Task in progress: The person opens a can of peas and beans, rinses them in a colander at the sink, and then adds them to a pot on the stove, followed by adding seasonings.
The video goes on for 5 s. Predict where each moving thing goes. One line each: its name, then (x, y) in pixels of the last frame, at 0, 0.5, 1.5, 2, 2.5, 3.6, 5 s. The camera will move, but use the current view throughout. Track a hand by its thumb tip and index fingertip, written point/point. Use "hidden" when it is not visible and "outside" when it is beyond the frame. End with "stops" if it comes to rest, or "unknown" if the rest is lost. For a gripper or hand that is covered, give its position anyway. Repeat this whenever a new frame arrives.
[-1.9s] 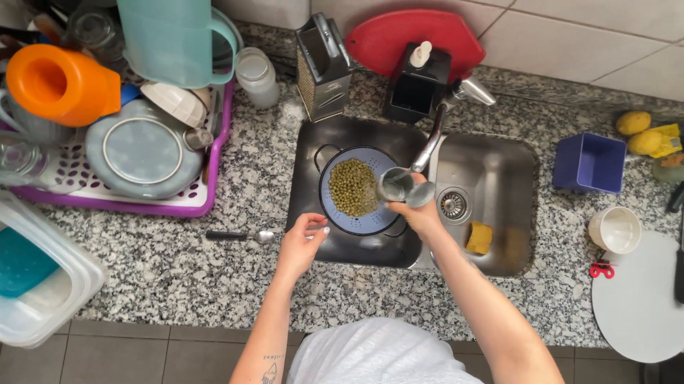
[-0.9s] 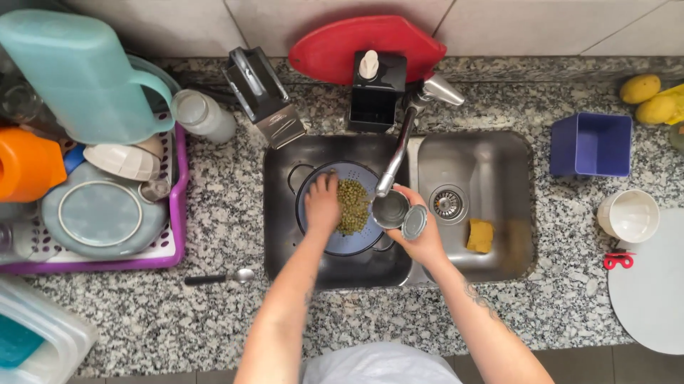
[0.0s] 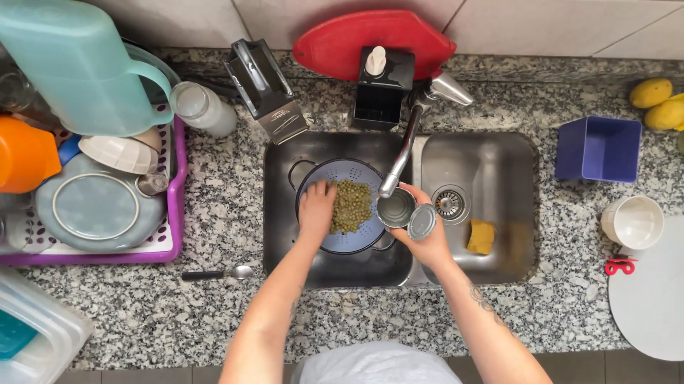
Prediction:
opened tin can: (398, 209) (400, 212) (403, 214) (410, 214) (411, 212) (412, 212) (375, 245)
left hand: (331, 201)/(335, 193) (331, 203)/(334, 196) (332, 199)/(330, 191) (335, 194)/(330, 199) (341, 199)/(327, 180) (340, 228)/(344, 229) (356, 200)/(351, 177)
right hand: (390, 228)/(403, 186) (391, 231)/(406, 190) (394, 234)/(411, 192) (401, 235)/(417, 191) (401, 236)/(418, 192) (402, 235)/(420, 191) (365, 238)/(377, 232)

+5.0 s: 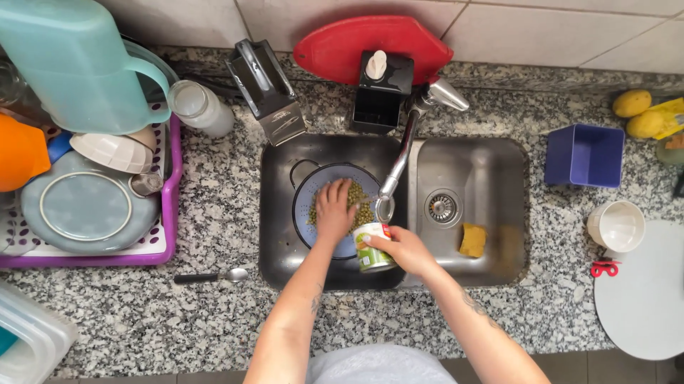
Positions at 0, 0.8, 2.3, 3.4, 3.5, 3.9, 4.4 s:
opened tin can: (374, 247) (423, 233) (483, 117) stops
left hand: (353, 203)/(348, 180) (351, 220)/(354, 205) (339, 212)/(338, 212) (356, 245)/(353, 221) (351, 238)/(344, 212) (329, 225)/(332, 220) (333, 256)/(343, 238)
right hand: (364, 240)/(375, 235) (423, 222)/(422, 221) (475, 216)/(490, 200) (449, 211)/(456, 195) (452, 207)/(458, 189) (448, 151)/(457, 111) (439, 285)/(438, 265)

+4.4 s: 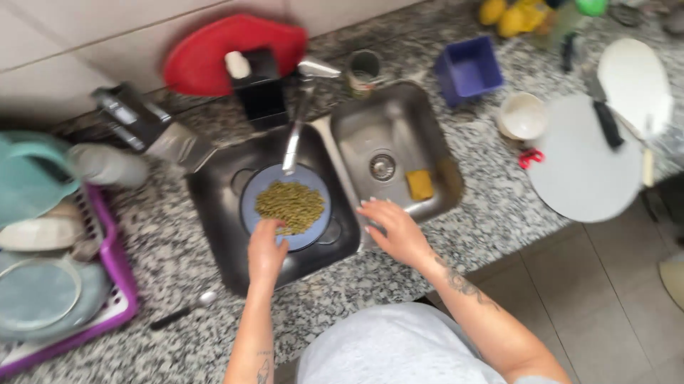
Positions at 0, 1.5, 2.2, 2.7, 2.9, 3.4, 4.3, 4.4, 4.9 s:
light blue colander: (285, 206) (285, 206) (288, 207) (279, 212) (288, 217) (286, 232) (226, 266) (203, 265) (171, 259)
white cup: (522, 116) (330, 248) (153, 259) (150, 275) stops
green peas: (290, 206) (290, 206) (290, 206) (277, 218) (290, 224) (279, 232) (235, 264) (216, 263) (200, 248)
black-handled spoon: (184, 310) (184, 310) (184, 310) (184, 310) (184, 310) (120, 372) outside stops
left hand: (280, 242)/(282, 224) (269, 260)/(272, 238) (123, 289)/(111, 268) (174, 320)/(174, 309) (160, 353)/(164, 339) (150, 371)/(142, 355) (131, 333)/(124, 321) (151, 332)/(122, 303) (167, 312)/(139, 270)
right hand: (371, 225)/(360, 208) (345, 262)/(351, 234) (314, 227)/(334, 212) (315, 249)/(319, 247) (321, 260)/(329, 264) (311, 274)/(317, 270) (230, 328)/(246, 316) (211, 333)/(230, 319) (191, 314)/(207, 322)

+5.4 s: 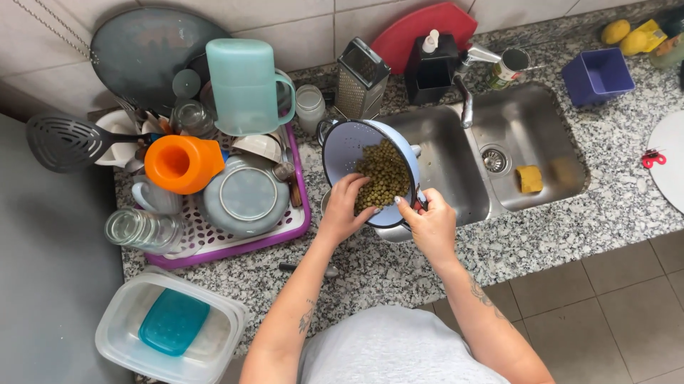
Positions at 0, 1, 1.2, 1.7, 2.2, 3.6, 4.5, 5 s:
light blue colander: (372, 174) (364, 176) (363, 175) (360, 179) (358, 178) (355, 178) stops
green peas: (383, 176) (374, 179) (369, 182) (369, 186) (368, 186) (365, 188) stops
left hand: (377, 207)/(368, 177) (369, 198)/(362, 180) (377, 202)/(361, 181) (370, 191)/(352, 165) (368, 200)/(355, 179) (361, 197)/(355, 180) (381, 201)/(359, 167) (372, 196)/(357, 172)
right hand: (396, 200)/(412, 210) (389, 203)/(407, 210) (389, 205)/(408, 212) (386, 208)/(405, 213) (386, 207)/(404, 211) (385, 207)/(403, 211) stops

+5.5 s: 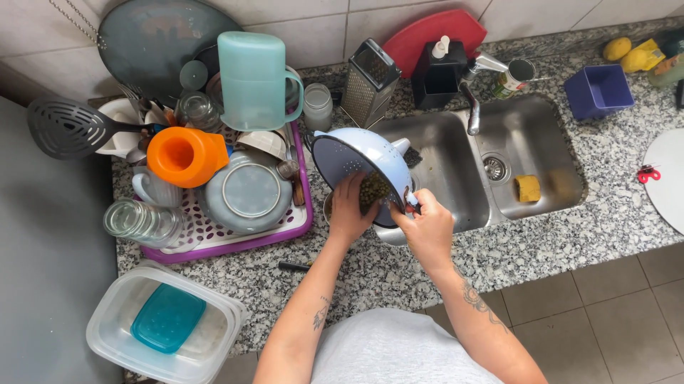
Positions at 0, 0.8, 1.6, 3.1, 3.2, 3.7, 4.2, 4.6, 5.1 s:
light blue colander: (362, 177) (361, 178) (359, 177) (380, 169) (379, 169) (377, 172) stops
green peas: (373, 191) (364, 199) (331, 209) stops
left hand: (379, 198)/(364, 171) (384, 199)/(379, 183) (374, 197)/(375, 191) (370, 188)/(367, 168) (380, 180)/(371, 151) (407, 175)/(399, 137) (417, 197)/(432, 155) (412, 198)/(433, 168) (412, 203)/(429, 166)
right hand: (389, 207)/(407, 212) (388, 208)/(407, 213) (389, 206)/(408, 212) (414, 199)/(427, 206) (418, 198)/(428, 204) (419, 204)/(425, 197) stops

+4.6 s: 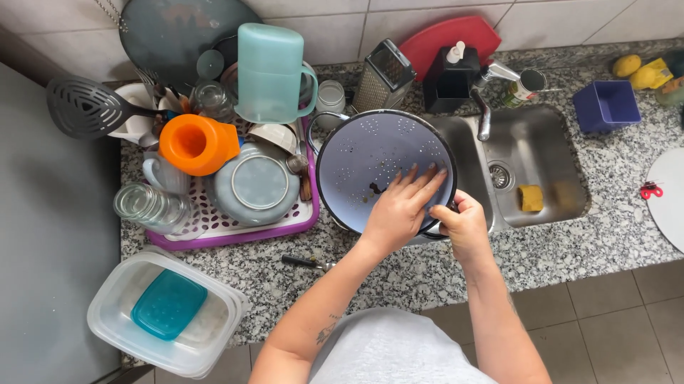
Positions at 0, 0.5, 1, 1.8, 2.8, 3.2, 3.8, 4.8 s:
light blue colander: (386, 174) (384, 175) (388, 175) (378, 179) (407, 165) (382, 175) (370, 176) (424, 171)
left hand: (421, 202)/(445, 173) (421, 207)/(440, 171) (352, 193)/(372, 175) (376, 219)/(392, 203) (416, 251)/(414, 235) (380, 234)/(397, 204) (371, 230)/(378, 208) (366, 219)/(360, 193)
right hand: (428, 211)/(435, 198) (429, 212)/(436, 200) (433, 213)/(437, 204) (423, 215)/(427, 214) (447, 202)/(453, 198) (426, 209)/(431, 209) (410, 209)/(418, 208) (438, 203)/(445, 206)

